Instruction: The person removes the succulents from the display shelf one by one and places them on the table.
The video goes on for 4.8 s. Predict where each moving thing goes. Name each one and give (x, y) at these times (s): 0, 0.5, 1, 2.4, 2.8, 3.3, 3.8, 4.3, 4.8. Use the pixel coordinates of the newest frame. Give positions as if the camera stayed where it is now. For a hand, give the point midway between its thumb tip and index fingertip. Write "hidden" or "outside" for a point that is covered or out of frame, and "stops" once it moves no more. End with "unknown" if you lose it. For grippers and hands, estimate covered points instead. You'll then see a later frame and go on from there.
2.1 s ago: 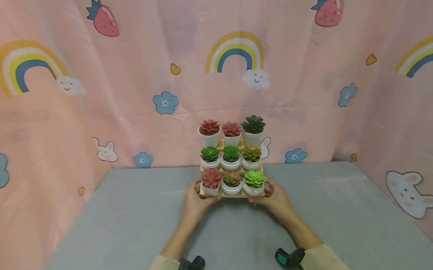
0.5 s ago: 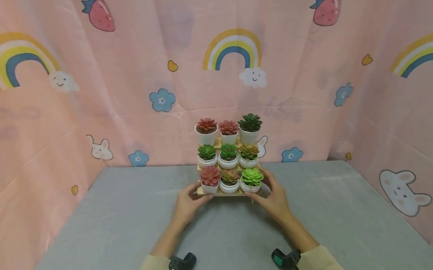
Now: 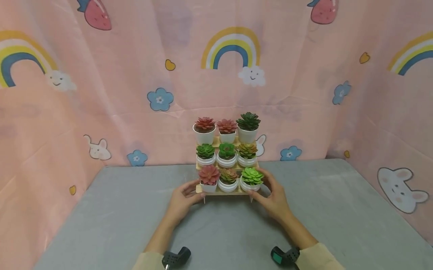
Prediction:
lime green succulent in round white pot: (251, 179) (274, 170) (285, 169) (285, 176) stops
right hand: (257, 179) (278, 168) (290, 167) (290, 174) (292, 166) (264, 163) (238, 176) (232, 181) (232, 181)

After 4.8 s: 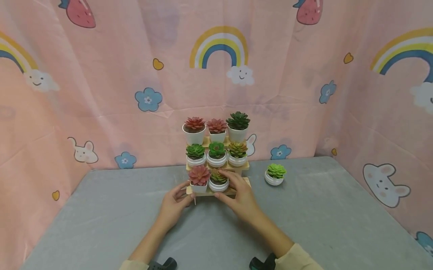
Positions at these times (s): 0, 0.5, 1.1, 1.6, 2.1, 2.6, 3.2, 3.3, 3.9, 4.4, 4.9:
brownish succulent in round white pot: (219, 180) (220, 179) (232, 173) (280, 147) (299, 157) (294, 169) stops
right hand: (222, 181) (225, 179) (239, 170) (285, 148) (304, 156) (298, 168) (297, 171) (297, 171) (299, 172) (298, 172) (296, 160)

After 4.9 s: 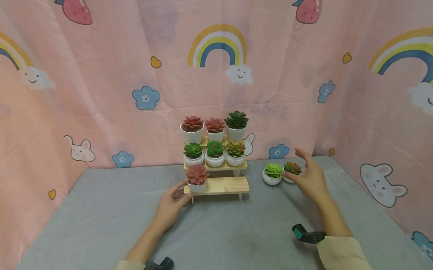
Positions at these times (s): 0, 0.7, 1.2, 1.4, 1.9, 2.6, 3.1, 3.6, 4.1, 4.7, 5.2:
right hand: (295, 160) (274, 153) (235, 148) (228, 150) (217, 164) (206, 175) (202, 176) (200, 179) (200, 179) (202, 178) (203, 172)

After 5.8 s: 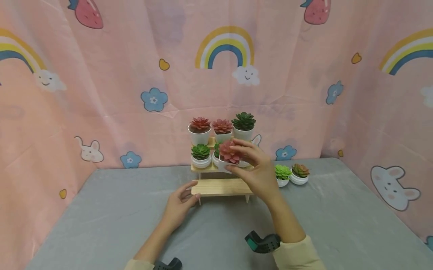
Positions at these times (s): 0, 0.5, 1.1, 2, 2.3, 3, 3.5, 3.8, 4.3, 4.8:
pink succulent in square white pot: (229, 155) (277, 139) (309, 146) (323, 162) (324, 166) (324, 171) (318, 171) stops
right hand: (235, 156) (281, 140) (311, 145) (324, 160) (330, 161) (328, 166) (321, 167) (320, 167) (320, 159) (300, 145)

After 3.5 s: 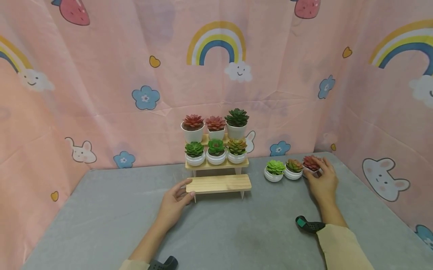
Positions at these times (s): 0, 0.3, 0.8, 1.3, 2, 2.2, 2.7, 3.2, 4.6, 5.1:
yellow-green succulent in round white pot: (237, 151) (237, 151) (237, 151) (237, 151) (237, 151) (237, 151) (237, 151) (236, 151) (242, 155) (268, 171)
right hand: (314, 162) (313, 161) (313, 154) (293, 140) (250, 140) (247, 143) (243, 147) (240, 150) (245, 153) (271, 169)

